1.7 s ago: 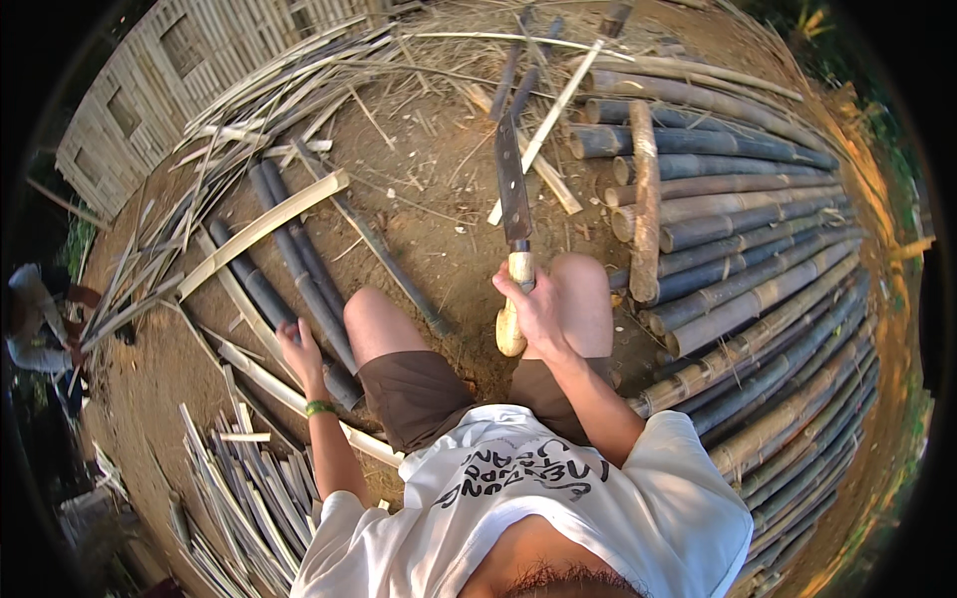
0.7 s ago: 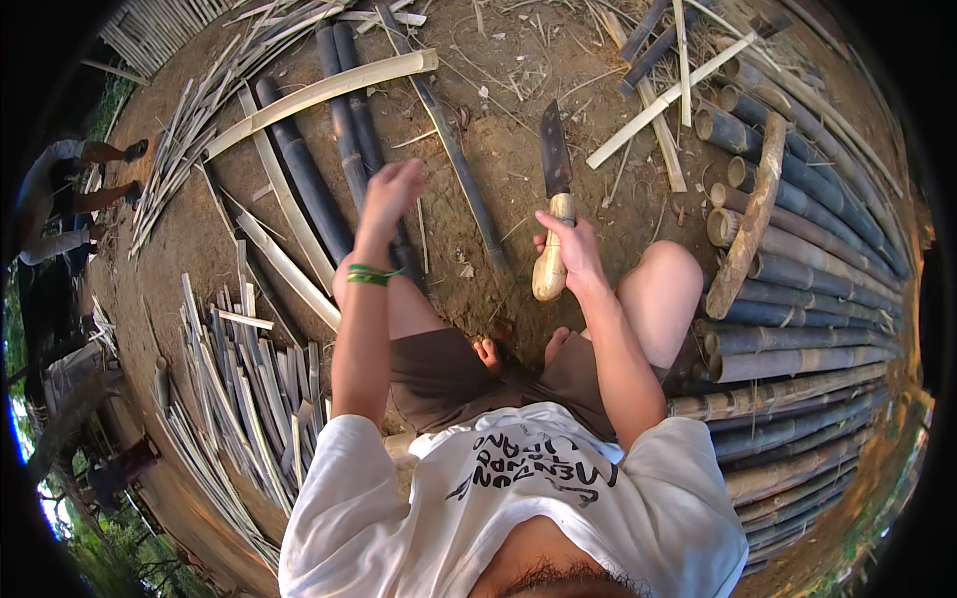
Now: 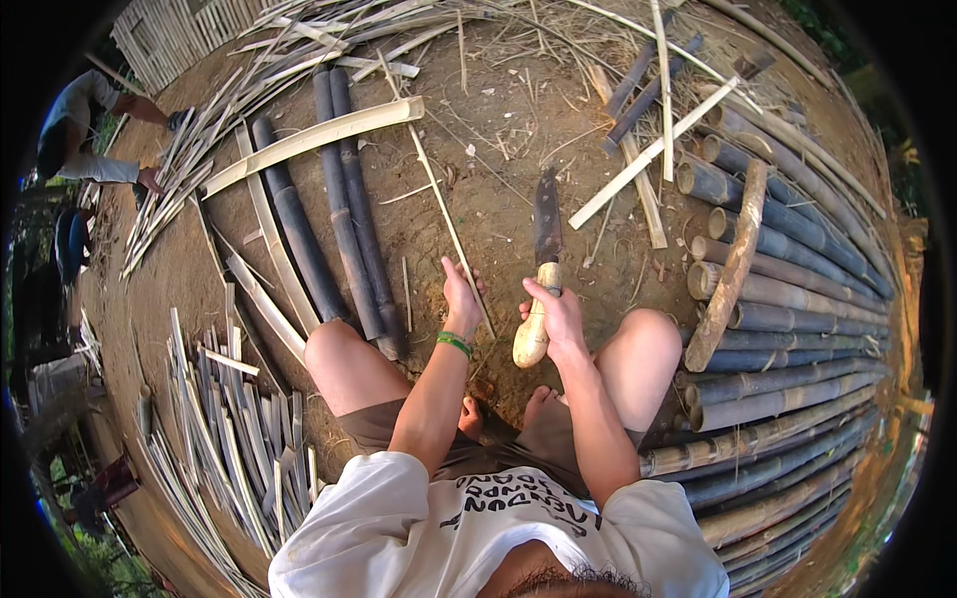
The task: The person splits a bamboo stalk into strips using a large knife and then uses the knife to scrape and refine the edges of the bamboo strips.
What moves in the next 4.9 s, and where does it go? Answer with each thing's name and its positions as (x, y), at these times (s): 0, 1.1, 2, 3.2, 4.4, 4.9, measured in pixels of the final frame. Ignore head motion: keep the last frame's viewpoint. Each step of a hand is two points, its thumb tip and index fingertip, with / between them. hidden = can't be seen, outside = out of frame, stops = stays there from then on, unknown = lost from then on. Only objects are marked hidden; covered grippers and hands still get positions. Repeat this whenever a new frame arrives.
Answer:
large knife with wooden handle: (547, 254) (633, 235) (539, 265) (537, 240) (601, 297) (574, 278)
narrow bamboo strip: (438, 197) (616, 165) (646, 149) stops
wide half-split bamboo section: (309, 138) (309, 138) (309, 138) (354, 205) (394, 253) (318, 155)
left hand: (454, 256)/(470, 267) (570, 248)/(567, 249) (414, 165)/(396, 145) (525, 169)/(508, 157) (294, 223)/(303, 225) (200, 121)/(236, 96)
right hand: (524, 281)/(529, 285) (585, 271)/(592, 267) (539, 303)/(553, 281) (533, 246)/(538, 248) (609, 386)/(617, 350) (570, 355)/(586, 314)

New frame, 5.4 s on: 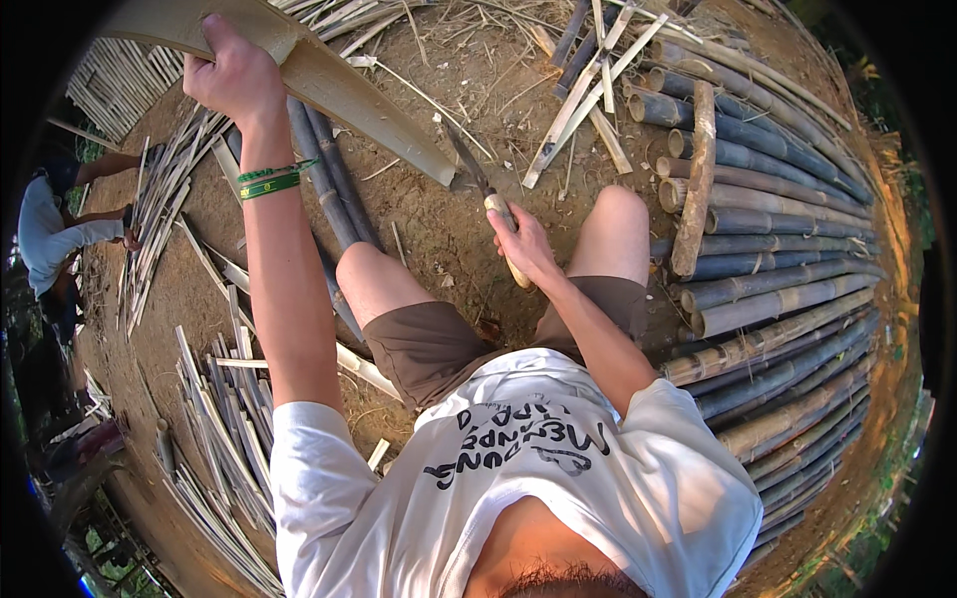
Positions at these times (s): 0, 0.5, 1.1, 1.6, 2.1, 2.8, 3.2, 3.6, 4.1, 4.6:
large knife with wooden handle: (481, 184) (486, 216) (492, 216) (497, 209) (491, 215) (507, 198) (601, 73) (672, 91) (663, 61) (619, 59)
wide half-split bamboo section: (307, 72) (314, 55) (306, 54) (290, 42) (323, 30) outside outside outside outside outside
right hand: (489, 212)/(495, 203) (485, 226)/(495, 217) (495, 223)/(495, 236) (504, 217)/(504, 231) (499, 221)/(500, 233) (509, 209)/(506, 224) (603, 156)/(581, 150) (650, 273)/(635, 185) (647, 257)/(647, 163) (616, 249)/(611, 163)

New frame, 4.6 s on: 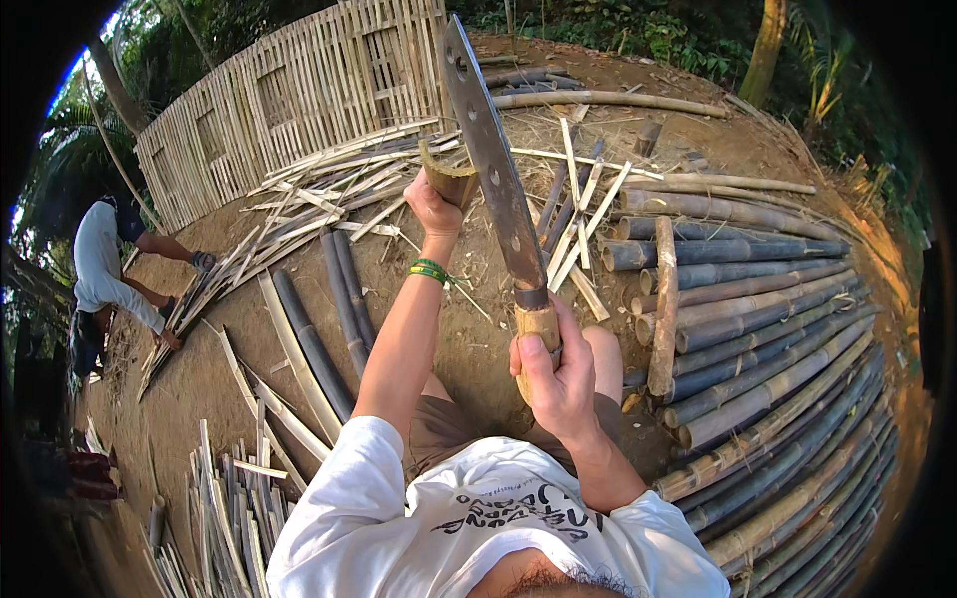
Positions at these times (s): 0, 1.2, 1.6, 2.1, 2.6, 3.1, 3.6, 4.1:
large knife with wooden handle: (517, 232) (490, 225) (484, 236) (478, 239) (449, 241) (476, 219) (461, 223) (450, 225)
wide half-split bamboo section: (452, 182) (431, 196) (432, 195) (430, 199) (439, 183) (421, 185) (426, 184) (446, 163)
left hand: (421, 185)/(447, 168) (419, 162)/(394, 168) (425, 174)/(402, 166) (424, 172)/(403, 166) (409, 173)/(407, 156) (385, 155)/(392, 147) (415, 154)/(398, 152) (417, 153)/(422, 135)
right hand: (523, 337)/(527, 294) (505, 323)/(509, 280) (498, 332)/(505, 288) (488, 337)/(504, 290) (470, 338)/(493, 286) (488, 305)/(496, 267) (471, 315)/(494, 267) (466, 319)/(498, 267)

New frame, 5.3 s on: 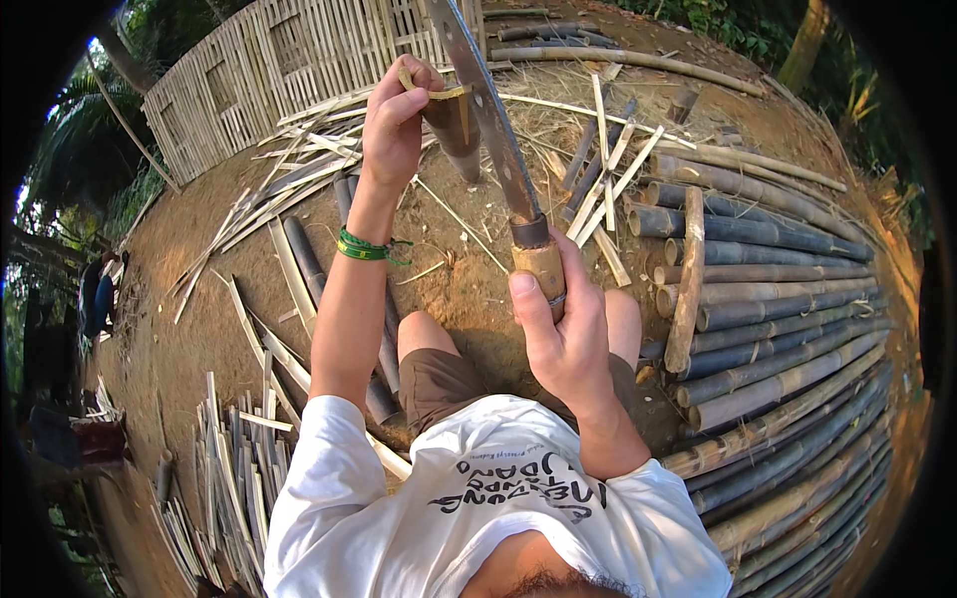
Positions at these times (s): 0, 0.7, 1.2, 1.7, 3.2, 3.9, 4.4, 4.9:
large knife with wooden handle: (510, 172) (495, 160) (469, 171) (493, 131) (496, 161) (500, 128) (505, 144) (498, 134)
wide half-split bamboo section: (456, 130) (444, 127) (460, 105) (450, 121) (450, 132) (460, 117) (458, 110) (442, 113)
left hand: (423, 98)/(419, 93) (407, 87)/(411, 79) (439, 91)/(416, 89) (425, 84)/(399, 51) (439, 85)/(420, 82) (365, 58)/(324, 13) unknown
right hand: (512, 279)/(526, 235) (505, 272)/(518, 231) (484, 280)/(514, 227) (495, 235)/(515, 200) (504, 271)/(516, 225) (505, 235)/(520, 203) (527, 250)/(545, 216) (524, 237)/(540, 205)

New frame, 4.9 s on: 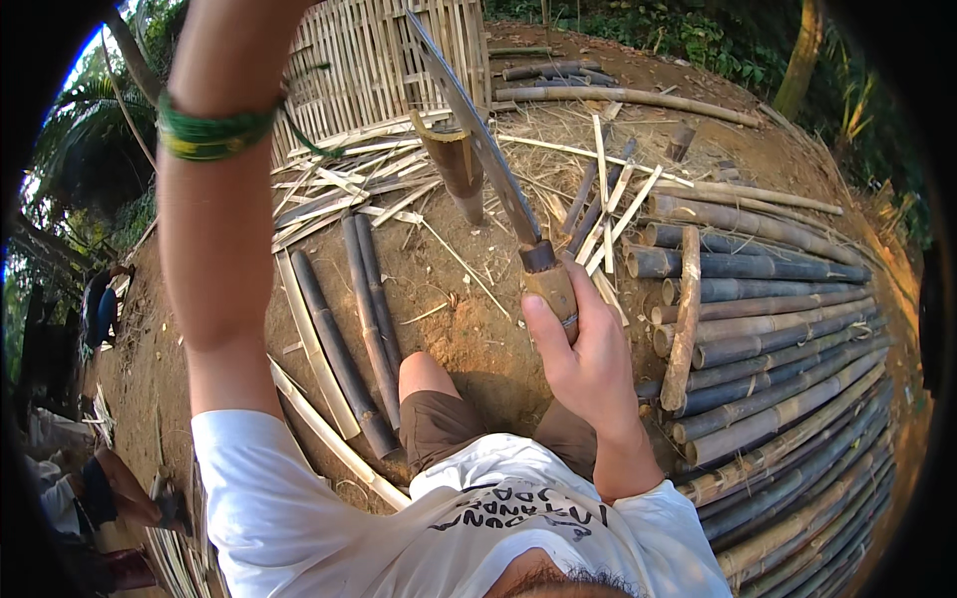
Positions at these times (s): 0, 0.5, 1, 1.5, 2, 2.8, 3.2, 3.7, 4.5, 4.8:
large knife with wooden handle: (508, 194) (486, 124) (384, 106) (421, 127) (441, 83) (460, 86) (461, 104) (465, 102) (470, 140) (483, 154)
wide half-split bamboo section: (459, 172) (517, 132) (478, 135) (490, 147) (495, 128) (499, 123) (501, 118) (507, 120) (515, 136) (520, 141)
wooden log club: (686, 318) (686, 318) (686, 318) (683, 314) (851, 155) (889, 233) (636, 145) (814, 251) (717, 156) (655, 167)
right hand: (528, 290)/(545, 259) (521, 208)/(496, 203) (634, 316)/(665, 310) (667, 351)/(685, 357) (766, 230)/(790, 206) (830, 208)/(872, 189) (630, 321)/(646, 276) (718, 257)/(767, 215) (632, 275)/(671, 234) (627, 277)/(644, 244)

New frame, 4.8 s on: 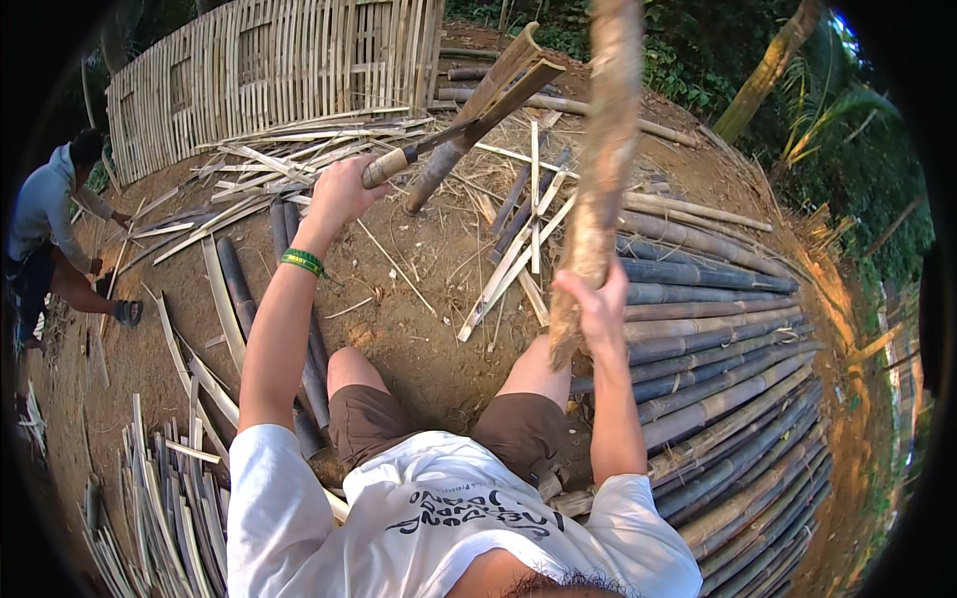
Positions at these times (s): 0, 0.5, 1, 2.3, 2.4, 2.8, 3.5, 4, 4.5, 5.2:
large knife with wooden handle: (422, 148) (424, 151) (404, 143) (394, 163) (397, 161) (395, 170) (412, 180) (429, 174) (426, 187) (427, 214)
wide half-split bamboo section: (461, 138) (464, 135) (440, 126) (429, 121) (429, 121) (423, 122) (462, 144) (475, 139) (473, 148) (473, 161)
wooden log club: (604, 172) (531, 229) (747, 203) (537, 179) (572, 157) (518, 198) (670, 235) (554, 236) (692, 215) (517, 271)
left hand: (390, 187)/(374, 164) (390, 189)/(374, 168) (379, 190)/(360, 172) (367, 206)/(346, 184) (370, 209)/(349, 187) (368, 219)/(351, 203) (348, 209)/(341, 197) (362, 209)/(353, 196) (373, 226)/(363, 215) (369, 247)/(363, 237)
right hand: (565, 275)/(580, 244) (521, 278)/(547, 250) (681, 193)/(710, 163) (508, 244)/(525, 220) (513, 230)/(534, 201) (503, 269)/(509, 257) (614, 318)/(628, 282) (537, 321)/(554, 288) (608, 255)/(627, 229) (502, 323)/(520, 302)

